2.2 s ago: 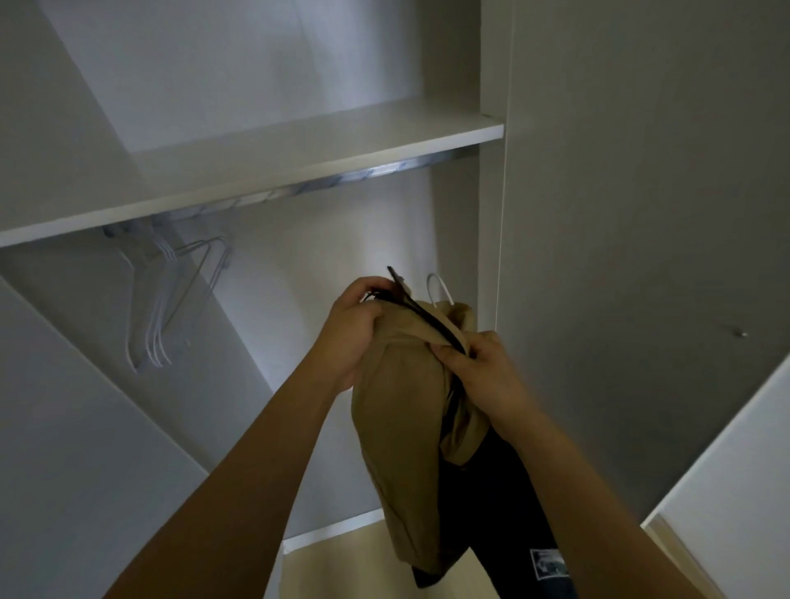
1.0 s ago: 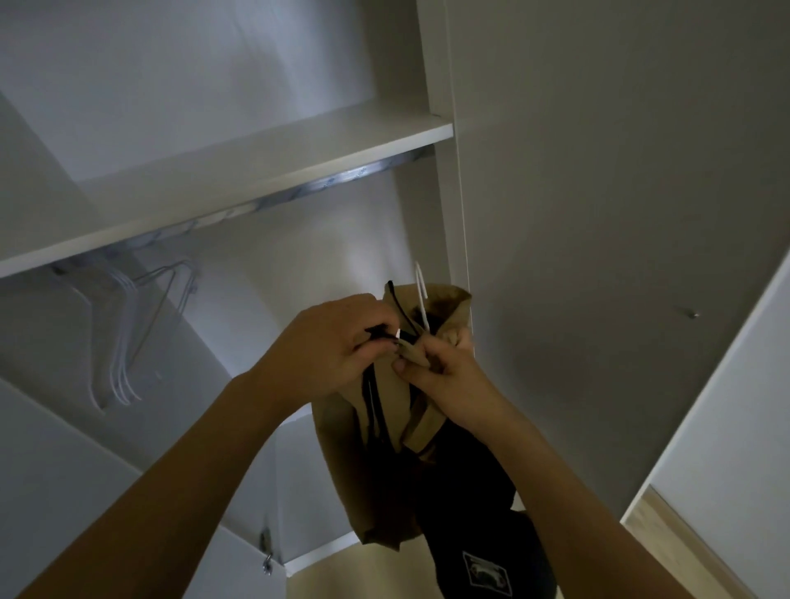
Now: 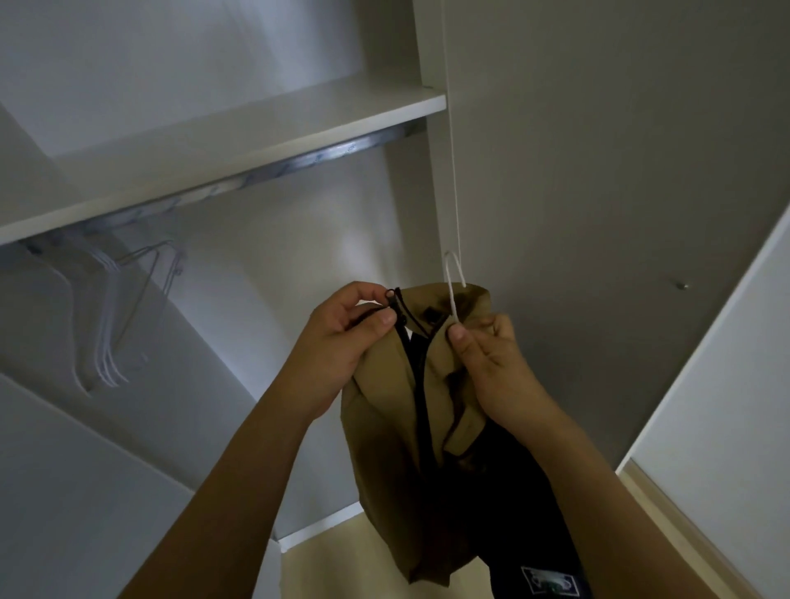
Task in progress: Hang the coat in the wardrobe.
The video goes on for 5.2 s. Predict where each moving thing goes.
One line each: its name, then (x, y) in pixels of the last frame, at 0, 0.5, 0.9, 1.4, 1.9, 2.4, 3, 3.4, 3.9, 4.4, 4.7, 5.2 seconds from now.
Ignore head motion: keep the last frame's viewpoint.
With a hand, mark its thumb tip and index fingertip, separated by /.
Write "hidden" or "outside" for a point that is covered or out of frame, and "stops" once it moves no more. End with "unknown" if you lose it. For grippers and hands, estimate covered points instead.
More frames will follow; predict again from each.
tan and black jacket: (444, 445) (453, 461) (457, 463) (454, 456) (458, 446) (470, 440) (466, 434) (468, 432) (474, 433) (471, 424) (457, 414) (445, 439)
white wire hanger: (453, 306) (443, 318) (445, 320) (446, 317) (448, 311) (472, 298) (470, 292) (476, 296) (472, 290) (485, 270) (455, 258) (452, 302)
left hand: (392, 311)/(400, 301) (412, 324)/(416, 321) (423, 339)/(426, 337) (422, 347)/(430, 345) (423, 343)/(430, 343) (442, 361)/(440, 366) (429, 332)/(441, 318) (438, 331)/(453, 332) (422, 326)/(417, 328) (428, 412)/(430, 408) (448, 336)/(447, 319) (406, 282)/(415, 295)
right hand: (452, 324)/(438, 346) (441, 351)/(452, 382) (442, 355)/(456, 386) (442, 347)/(450, 379) (447, 337)/(442, 363) (459, 325)/(448, 336) (453, 329)/(447, 339) (454, 331)/(450, 339) (457, 312)/(451, 328) (463, 293)/(462, 299) (440, 284)/(431, 291) (411, 351)/(428, 355)

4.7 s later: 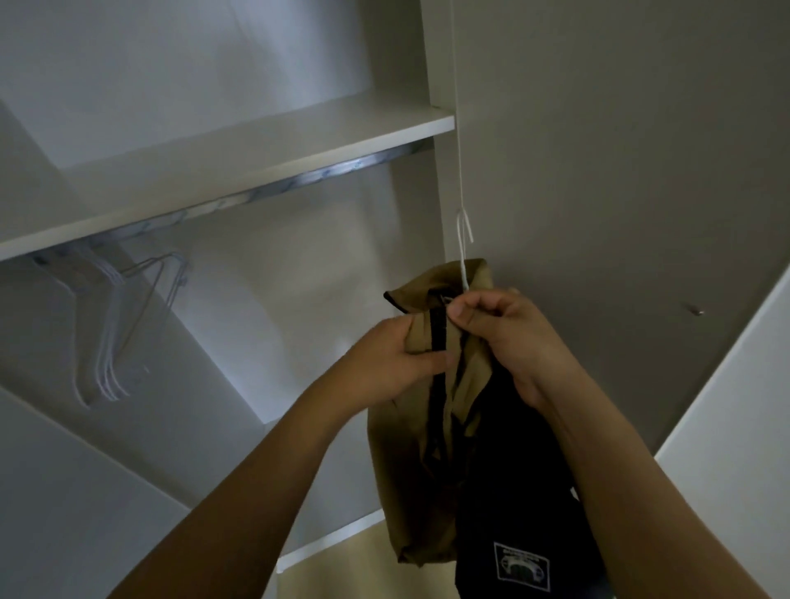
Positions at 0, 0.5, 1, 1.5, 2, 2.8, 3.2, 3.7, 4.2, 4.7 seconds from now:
tan and black jacket: (467, 438) (455, 464) (449, 477) (446, 447) (446, 458) (432, 420) (406, 414) (406, 391) (391, 421) (396, 424)
white wire hanger: (465, 279) (462, 323) (428, 339) (442, 315) (432, 314) (407, 271) (383, 237) (382, 236) (387, 282) (353, 269)
left hand: (458, 357)/(456, 340) (416, 302)/(425, 316) (399, 316)/(411, 324) (317, 310)/(281, 286) (395, 352)/(389, 369) (378, 327)/(380, 344) (366, 335)/(353, 361) (358, 308)/(348, 346) (352, 317)/(361, 328) (329, 341)/(341, 352)
right hand: (449, 305)/(441, 312) (420, 372)/(437, 376) (417, 380)/(429, 398) (433, 352)/(432, 359) (428, 353)/(434, 364) (412, 308)/(421, 308) (392, 259)/(396, 272) (389, 269)/(398, 280) (399, 328)/(411, 332) (350, 285)/(366, 299)

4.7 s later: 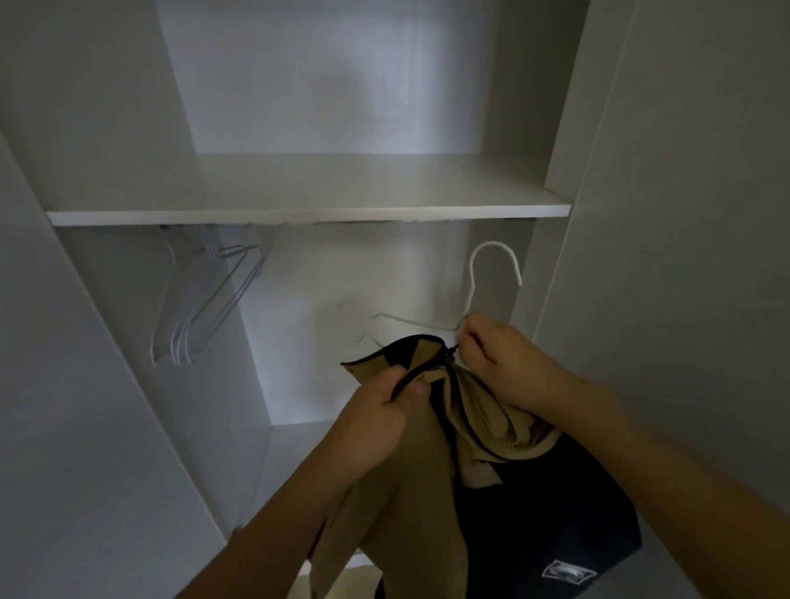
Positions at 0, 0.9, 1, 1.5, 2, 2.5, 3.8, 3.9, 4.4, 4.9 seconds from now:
tan and black jacket: (469, 482) (493, 480) (496, 479) (483, 467) (510, 456) (523, 454) (496, 460) (496, 469) (501, 491) (486, 478)
white wire hanger: (464, 321) (497, 356) (514, 357) (478, 342) (514, 300) (548, 302) (507, 304) (503, 307) (510, 324) (513, 339)
left hand: (422, 380)/(427, 393) (349, 281)/(364, 280) (350, 265)/(367, 275) (441, 292)/(450, 284) (465, 375)/(447, 367) (471, 354)/(466, 358) (476, 373)/(491, 369) (480, 374)/(498, 377) (456, 377)/(474, 373) (454, 361)/(460, 372)
right hand: (458, 335)/(467, 352) (486, 375)/(504, 390) (498, 370)/(517, 385) (471, 358)/(479, 368) (510, 302)/(514, 325) (525, 311)/(536, 333) (481, 327)/(503, 348) (475, 331)/(497, 350) (499, 352)/(497, 365) (503, 357)/(528, 370)

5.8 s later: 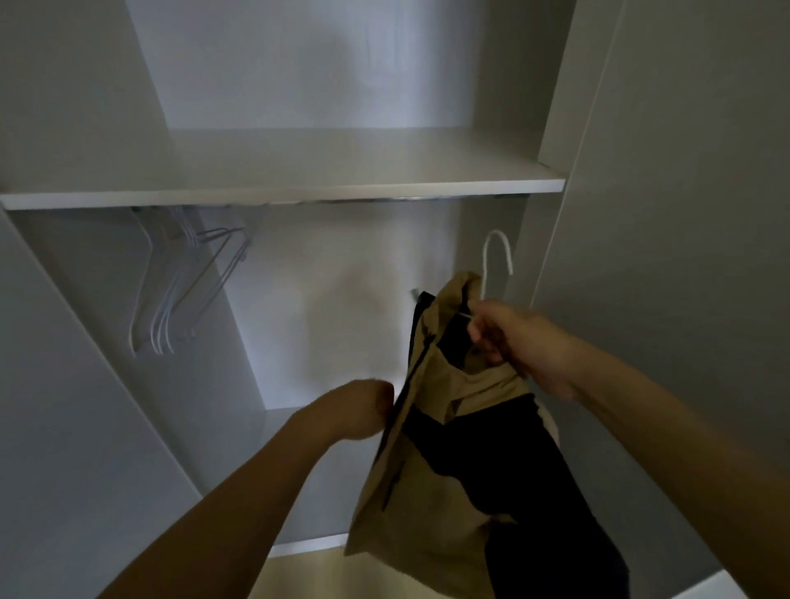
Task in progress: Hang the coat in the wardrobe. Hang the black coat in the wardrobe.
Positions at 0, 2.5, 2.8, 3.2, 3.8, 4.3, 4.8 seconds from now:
tan and black jacket: (475, 451) (338, 336) (331, 368) (326, 368) (326, 368) hidden hidden
white wire hanger: (483, 296) (316, 241) (312, 233) (312, 239) hidden hidden hidden
left hand: (384, 405)/(384, 407) (324, 280)/(320, 281) (338, 274)/(328, 267) (415, 350)/(414, 330) outside unknown
right hand: (468, 302)/(476, 339) (352, 252)/(355, 252) (399, 279)/(405, 264) (474, 364)/(485, 331) outside unknown

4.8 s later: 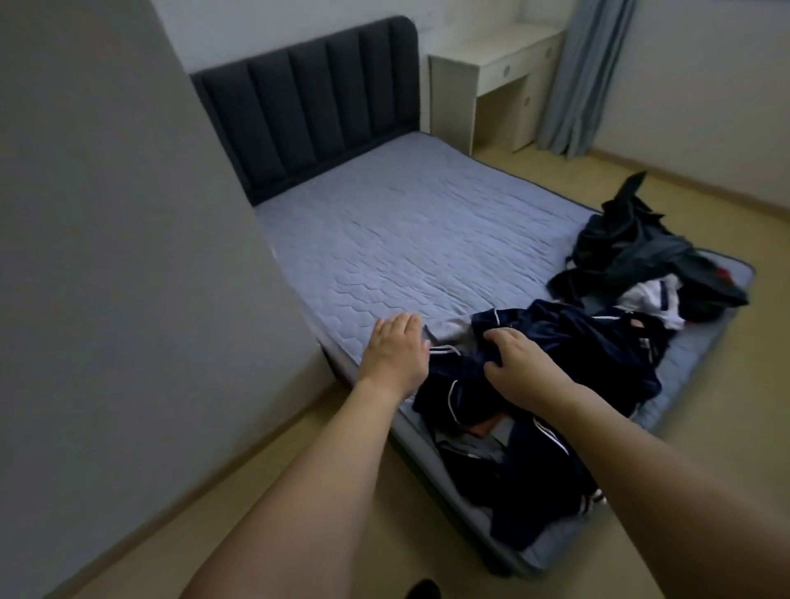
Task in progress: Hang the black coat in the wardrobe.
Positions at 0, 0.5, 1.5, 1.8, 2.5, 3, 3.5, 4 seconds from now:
black coat: (642, 253) (642, 253) (642, 253) (647, 248) (635, 260) (641, 253) (693, 112) outside
left hand: (427, 340)/(415, 314) (707, 286)/(687, 264) (670, 189)/(656, 189) (640, 207)/(622, 201) (639, 215)/(624, 214) (630, 207)/(628, 208) (760, 20)/(751, 12) outside
right hand: (488, 360)/(485, 333) (787, 306)/(769, 289) (722, 180)/(711, 179) (674, 217)/(668, 218) (658, 228)/(660, 228) (659, 215)/(662, 216) (704, 90)/(708, 92) outside

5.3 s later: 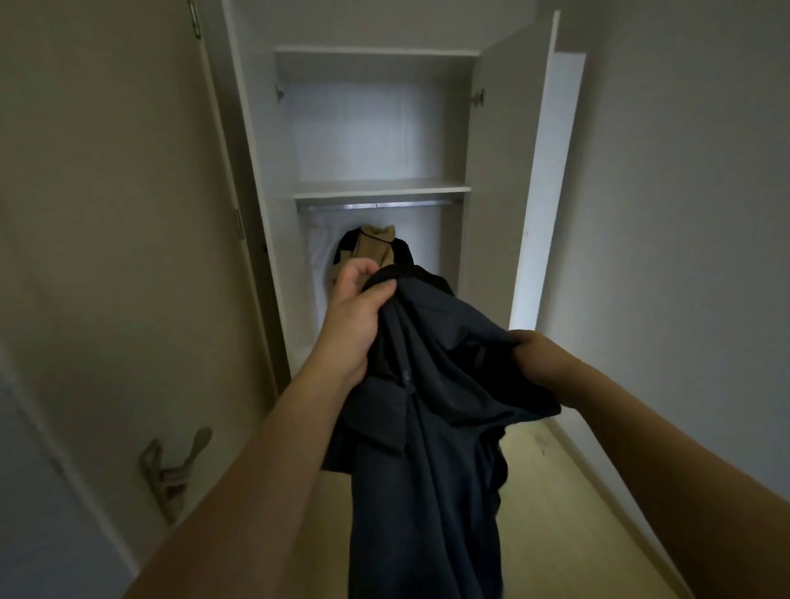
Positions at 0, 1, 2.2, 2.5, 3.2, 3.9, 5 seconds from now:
black coat: (426, 414) (401, 247) (362, 237) (375, 241) (416, 262) (435, 237) (447, 239)
white wire hanger: hidden hidden (320, 229) (324, 223) (390, 201) (418, 199) (427, 197)
left hand: (392, 287)/(388, 280) (360, 242)/(364, 243) (316, 235)/(314, 238) (323, 230)/(322, 234) (377, 197)/(379, 205) (407, 198)/(407, 206) (424, 253)/(420, 261)
right hand: (509, 351)/(489, 355) (406, 197)/(395, 204) (368, 210)/(364, 213) (377, 212)/(377, 213) (409, 214)/(406, 219) (427, 193)/(424, 199) (430, 175)/(438, 189)

